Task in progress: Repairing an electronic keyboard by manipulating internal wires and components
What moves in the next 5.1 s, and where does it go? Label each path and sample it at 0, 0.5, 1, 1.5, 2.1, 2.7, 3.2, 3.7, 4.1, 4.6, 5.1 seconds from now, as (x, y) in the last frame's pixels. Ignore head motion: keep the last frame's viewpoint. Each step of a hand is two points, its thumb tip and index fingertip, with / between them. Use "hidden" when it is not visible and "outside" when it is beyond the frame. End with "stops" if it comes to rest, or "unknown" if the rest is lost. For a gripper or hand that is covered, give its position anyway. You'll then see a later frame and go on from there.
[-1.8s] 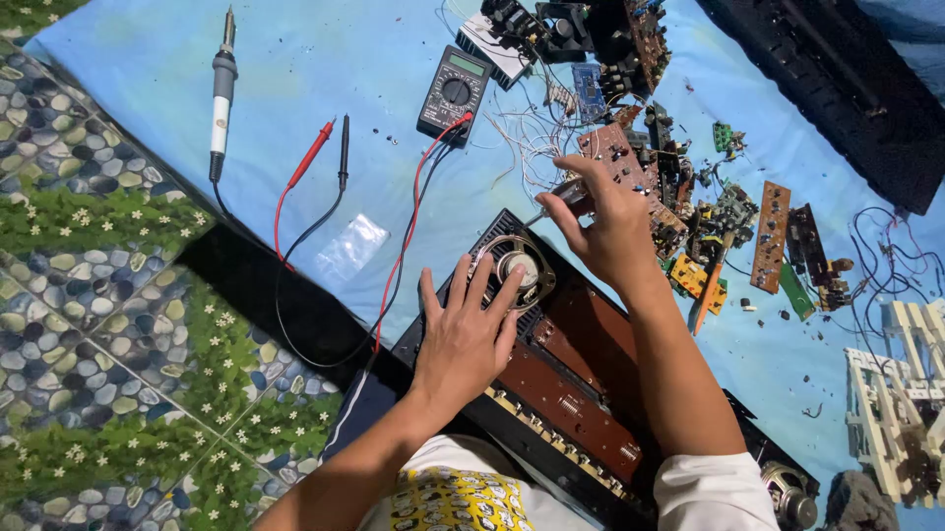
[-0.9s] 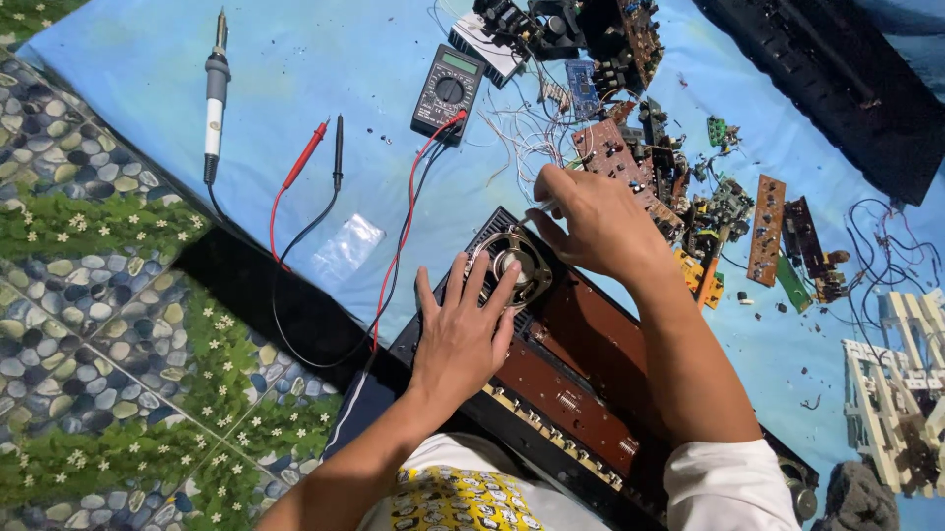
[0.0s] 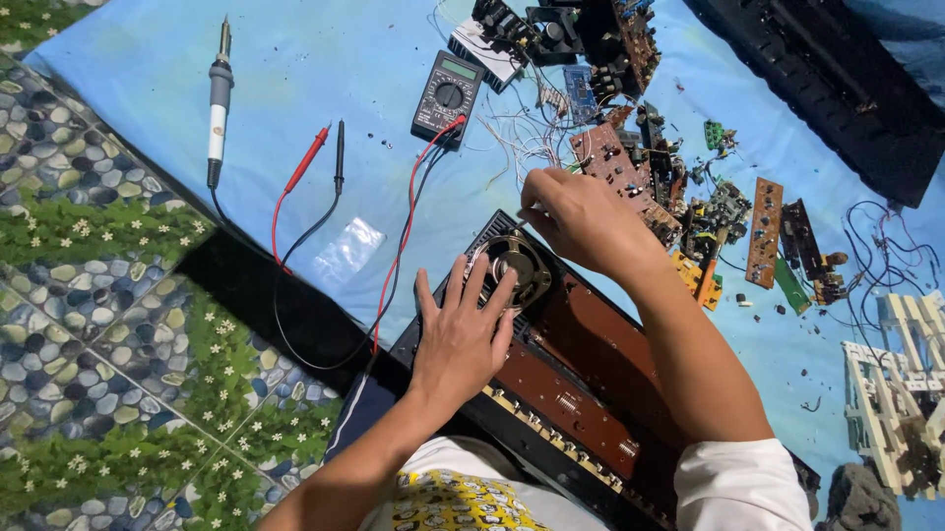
small metal screwdriver: (533, 214) (533, 211) (529, 213) (525, 214) (524, 209) (540, 200) (407, 152) (401, 143) (537, 182) (569, 288) (565, 288)
left hand: (508, 309)/(514, 268) (508, 309)/(515, 265) (505, 310)/(511, 270) (505, 309)/(511, 269) (504, 309)/(511, 266) (503, 313)/(510, 271) (503, 305)/(496, 291) (497, 305)/(493, 289) (500, 307)/(507, 267) (508, 311)/(519, 268) (508, 312)/(519, 267)
right hand: (535, 213)/(533, 203) (535, 215)/(535, 194) (531, 217)/(529, 201) (528, 209)/(525, 200) (528, 213)/(514, 189) (528, 195)/(533, 171) (405, 163)/(393, 144) (398, 152)/(394, 132) (528, 193)/(521, 181) (556, 288)/(551, 282) (549, 292)/(551, 283)

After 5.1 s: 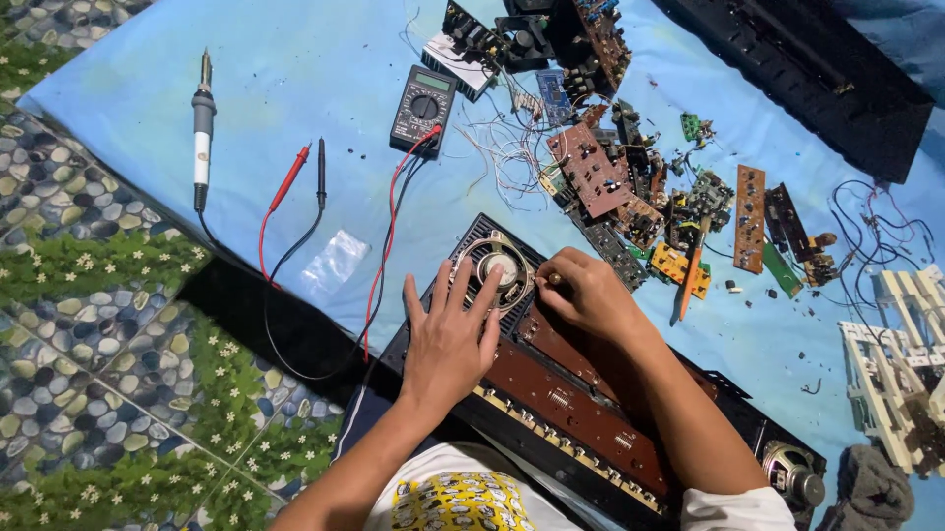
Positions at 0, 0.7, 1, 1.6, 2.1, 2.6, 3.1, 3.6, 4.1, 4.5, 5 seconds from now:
left hand: (493, 310)/(502, 264) (496, 311)/(505, 267) (496, 311)/(505, 267) (494, 311)/(505, 267) (495, 312)/(504, 267) (494, 312)/(502, 267) (491, 300)/(494, 252) (499, 291)/(493, 253) stops

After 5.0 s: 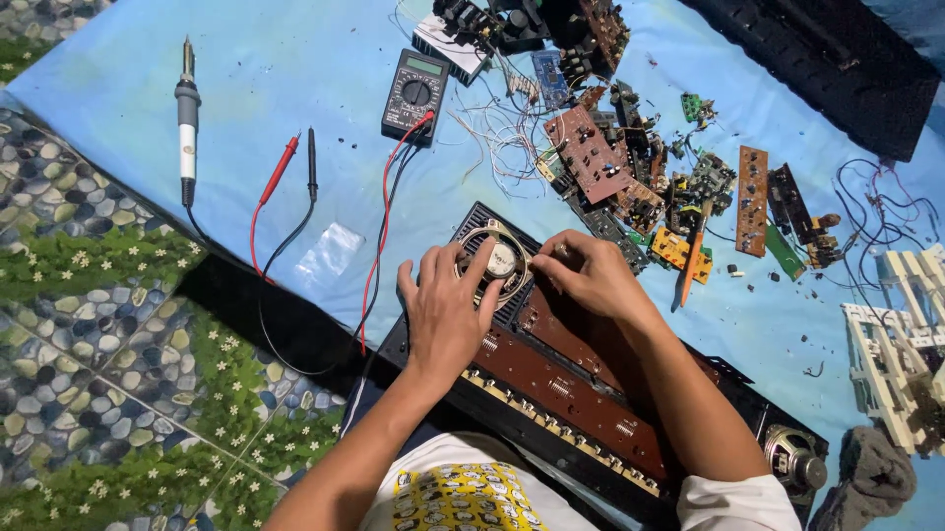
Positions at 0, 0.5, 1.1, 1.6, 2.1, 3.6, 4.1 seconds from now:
small metal screwdriver: (564, 252) (606, 258) (586, 265) (581, 266) (582, 266) (548, 265) (569, 258)
left hand: (498, 279)/(491, 243) (498, 280)/(493, 242) (497, 279)/(494, 241) (498, 279)/(493, 240) (498, 278)/(494, 241) (472, 341)/(443, 293) (468, 344)/(438, 292)
right hand: (538, 268)/(542, 259) (611, 251)/(607, 249) (579, 262)/(577, 261) (575, 260)/(572, 262) (575, 260)/(572, 262) (558, 276)/(560, 261) (554, 269)/(572, 247)

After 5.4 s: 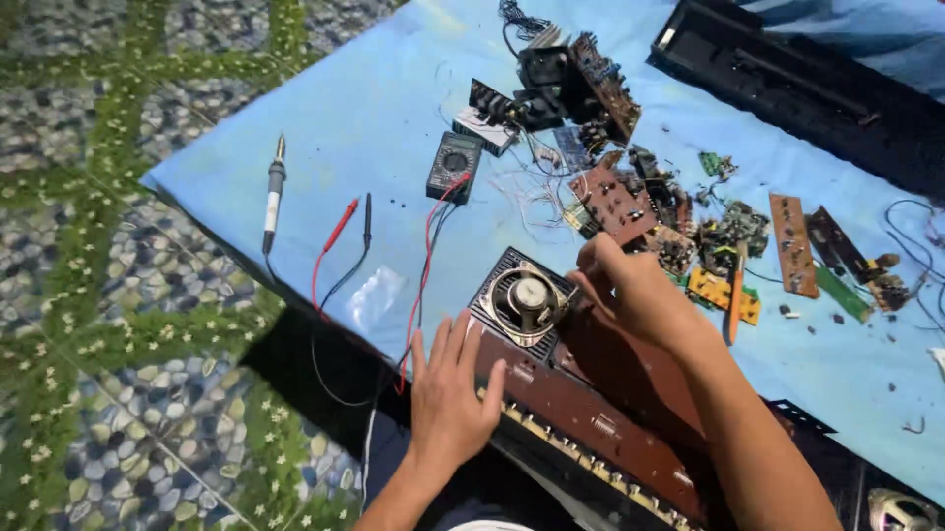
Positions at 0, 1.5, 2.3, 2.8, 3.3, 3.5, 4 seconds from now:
small metal screwdriver: (579, 288) (588, 271) (408, 189) (392, 192) (476, 251) (493, 273) (492, 285)
right hand: (574, 280)/(586, 269) (572, 268)/(589, 263) (403, 198)/(408, 187) (395, 203)/(397, 200) (465, 264)/(465, 261) (496, 290)/(489, 283) (485, 303)/(481, 296)

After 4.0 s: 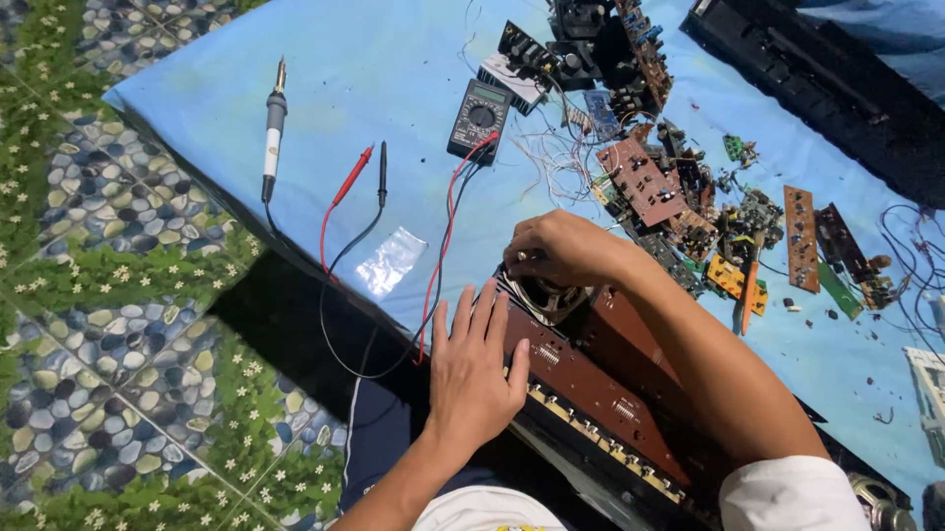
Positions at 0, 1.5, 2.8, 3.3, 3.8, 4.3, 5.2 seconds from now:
small metal screwdriver: (524, 255) (516, 244) (586, 247) (590, 249) stops
right hand: (516, 273)/(511, 265) (506, 272)/(507, 266) (506, 266)/(515, 271) stops

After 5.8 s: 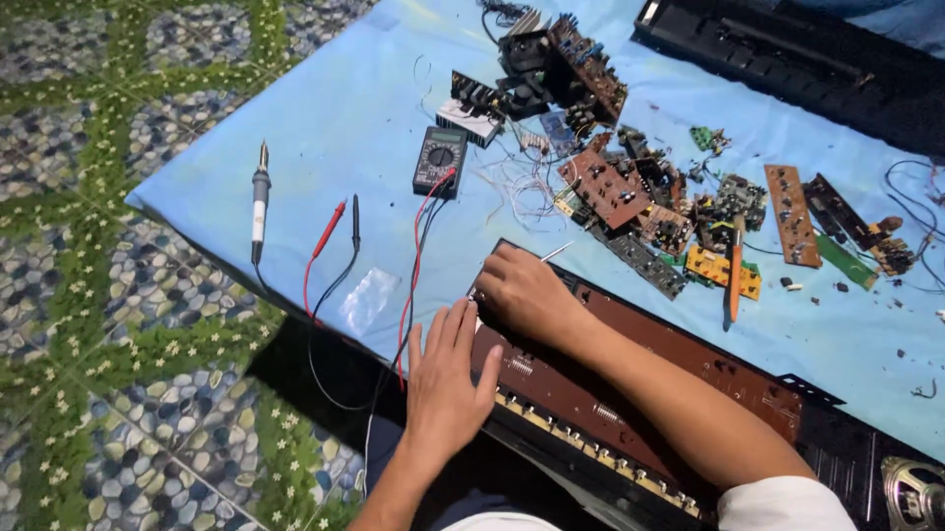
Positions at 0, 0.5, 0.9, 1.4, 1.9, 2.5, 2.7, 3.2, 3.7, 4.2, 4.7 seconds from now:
small metal screwdriver: (554, 254) (545, 261) (543, 257) (520, 270) (540, 256) (469, 272) (495, 286) (532, 256) stops
left hand: (497, 354)/(470, 306) (487, 330)/(460, 303) (500, 357)/(456, 304) (475, 344)/(456, 311) (461, 344)/(452, 314) (457, 348)/(458, 331) stops
right hand: (481, 297)/(488, 288) (471, 292)/(484, 297) (471, 292)/(482, 295) (481, 287)/(487, 281) (483, 298)/(483, 282) (468, 283)/(459, 273) (499, 300)/(483, 283) (483, 301)/(475, 295) (475, 301)/(478, 298) (467, 304)/(480, 300) (464, 305)/(479, 301)

